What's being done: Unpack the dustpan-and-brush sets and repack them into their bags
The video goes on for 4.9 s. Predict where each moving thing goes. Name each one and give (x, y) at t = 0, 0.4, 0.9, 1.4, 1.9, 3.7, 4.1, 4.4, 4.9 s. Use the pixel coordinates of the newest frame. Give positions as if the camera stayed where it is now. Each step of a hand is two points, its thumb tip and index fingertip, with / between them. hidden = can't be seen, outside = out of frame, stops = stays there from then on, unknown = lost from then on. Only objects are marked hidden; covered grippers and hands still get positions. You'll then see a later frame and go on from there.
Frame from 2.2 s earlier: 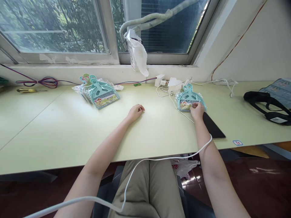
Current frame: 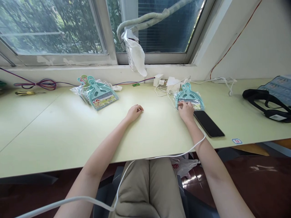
teal dustpan: (100, 94) (100, 94) (100, 94) (100, 94) (100, 94) (100, 93) (100, 94) (105, 94) (126, 97)
small teal brush: (99, 92) (99, 92) (99, 92) (99, 92) (99, 92) (99, 91) (98, 91) (103, 92) (124, 95)
colorful label card: (105, 101) (105, 101) (105, 101) (105, 101) (105, 101) (106, 99) (105, 101) (109, 100) (129, 100)
clear plastic bag: (101, 96) (101, 96) (101, 96) (101, 96) (101, 96) (101, 93) (101, 95) (105, 95) (126, 98)
left hand: (140, 111)/(143, 112) (140, 111)/(143, 112) (140, 111)/(143, 112) (140, 111)/(143, 112) (140, 111)/(143, 111) (99, 102)/(96, 99) (93, 104)/(91, 106) (98, 102)/(90, 101) (120, 101)/(120, 100)
right hand: (180, 107)/(179, 105) (186, 106)/(188, 105) (179, 104)/(196, 98) (180, 104)/(197, 97) (179, 104)/(197, 97) (180, 102)/(184, 93) (175, 105)/(172, 99) (174, 104)/(171, 99) (173, 106)/(168, 101)

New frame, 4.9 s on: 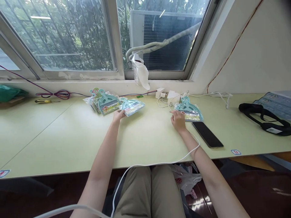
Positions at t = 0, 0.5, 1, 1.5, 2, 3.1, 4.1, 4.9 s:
teal dustpan: (132, 107) (143, 110) (144, 110) (141, 109) (142, 108) (145, 114) (153, 112) (142, 114)
small teal brush: (130, 105) (142, 107) (142, 107) (139, 106) (140, 106) (143, 113) (151, 110) (142, 113)
colorful label card: (134, 110) (144, 116) (144, 116) (143, 113) (145, 113) (150, 115) (157, 113) (155, 119)
clear plastic bag: (132, 108) (143, 111) (144, 111) (142, 110) (143, 109) (141, 112) (103, 102) (106, 112)
left hand: (126, 111)/(126, 110) (138, 116)/(136, 111) (137, 116)/(136, 109) (134, 114)/(133, 107) (135, 116)/(135, 110) (124, 105)/(126, 105) (97, 112)/(87, 110) (134, 109)/(135, 111)
right hand: (174, 116)/(170, 112) (144, 118)/(139, 117) (144, 118)/(141, 113) (144, 118)/(143, 119) (151, 111)/(153, 108) (152, 110)/(154, 108) (161, 109)/(163, 108) (154, 112)/(154, 112)

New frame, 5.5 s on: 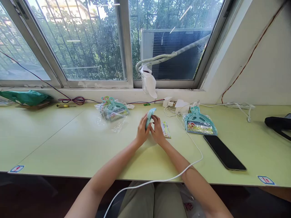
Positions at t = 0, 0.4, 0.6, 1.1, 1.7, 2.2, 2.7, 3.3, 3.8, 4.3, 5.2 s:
teal dustpan: (149, 118) (154, 120) (151, 121) (145, 125) (140, 128) (141, 128) (144, 129) (152, 137) (152, 137) (152, 137) (145, 120)
small teal brush: (151, 116) (157, 119) (156, 121) (169, 125) (165, 133) (168, 133) (156, 129) (152, 135) (152, 135) (152, 135) (144, 118)
left hand: (150, 123)/(150, 116) (154, 128)/(156, 117) (147, 122)/(148, 115) unknown
right hand: (151, 124)/(151, 115) (153, 125)/(152, 118) (152, 124)/(152, 119) (165, 116)/(162, 119) (162, 127)/(164, 127) (165, 128)/(166, 127) (156, 122)/(159, 124) (154, 125)/(155, 121) (150, 128)/(151, 127) (151, 128)/(153, 126) (161, 125)/(160, 123)

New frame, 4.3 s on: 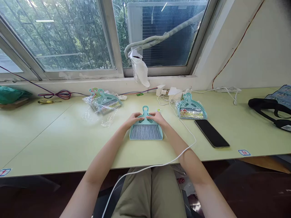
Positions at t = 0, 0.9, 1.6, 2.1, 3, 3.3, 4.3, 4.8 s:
teal dustpan: (146, 127) (138, 110) (141, 109) (140, 108) (137, 109) (137, 109) (145, 112) (146, 112)
small teal brush: (146, 125) (137, 109) (140, 108) (139, 107) (136, 108) (137, 108) (144, 109) (144, 109)
colorful label card: (159, 111) (156, 118) (152, 112) (143, 120) (146, 133) (146, 132) (150, 116) (150, 115)
left hand: (146, 118)/(144, 118) (135, 111)/(133, 109) (141, 112)/(139, 108) (141, 111)/(138, 108) (136, 111)/(133, 108) (136, 111)/(133, 108) (145, 114)/(143, 109) (143, 113)/(143, 109)
right hand: (145, 118)/(146, 116) (154, 115)/(154, 113) (150, 109)/(149, 104) (141, 116)/(140, 110) (153, 128)/(151, 123) (153, 127)/(151, 123) (153, 110)/(156, 110) (153, 108)/(157, 112)

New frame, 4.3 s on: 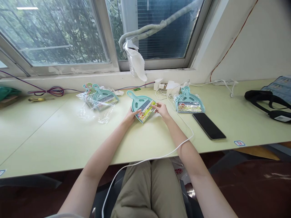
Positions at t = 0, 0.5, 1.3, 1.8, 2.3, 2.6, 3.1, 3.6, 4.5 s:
right hand: (150, 104)/(153, 105) (151, 103)/(155, 107) (154, 103)/(157, 101) (148, 107)/(150, 106) (148, 108)/(148, 107) (147, 108)/(148, 107) (148, 108)/(148, 106) (148, 108)/(147, 106) (146, 109)/(147, 108)

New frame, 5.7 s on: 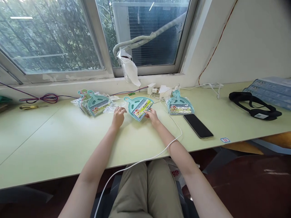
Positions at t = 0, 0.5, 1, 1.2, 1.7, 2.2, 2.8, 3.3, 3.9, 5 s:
teal dustpan: (139, 107) (137, 109) (136, 111) (135, 111) (134, 112) (133, 113) (133, 114) (134, 112) (135, 112) (136, 105)
small teal brush: (137, 105) (135, 107) (134, 109) (133, 109) (132, 110) (131, 112) (131, 112) (132, 110) (133, 110) (134, 103)
colorful label card: (143, 109) (142, 110) (140, 112) (139, 112) (138, 112) (138, 114) (138, 114) (139, 112) (139, 112) (141, 108)
clear plastic bag: (114, 107) (117, 106) (117, 107) (117, 107) (116, 106) (115, 103) (119, 103) (120, 99) (121, 100) (126, 98)
left hand: (121, 113)/(128, 113) (123, 112)/(122, 110) (122, 114)/(124, 115) (124, 114)/(123, 114) (121, 115)/(122, 112) (115, 111)/(114, 107) (122, 110)/(123, 107) (125, 109)/(126, 105) (126, 109)/(127, 105) (119, 103)/(119, 103)
right hand: (145, 111)/(145, 109) (142, 112)/(143, 110) (142, 114)/(142, 112) (142, 114)/(142, 112) (141, 114)/(141, 112) (140, 115)/(140, 112) (140, 116)/(140, 113) (140, 114)/(141, 112) (140, 114)/(141, 112) (142, 111)/(143, 109)

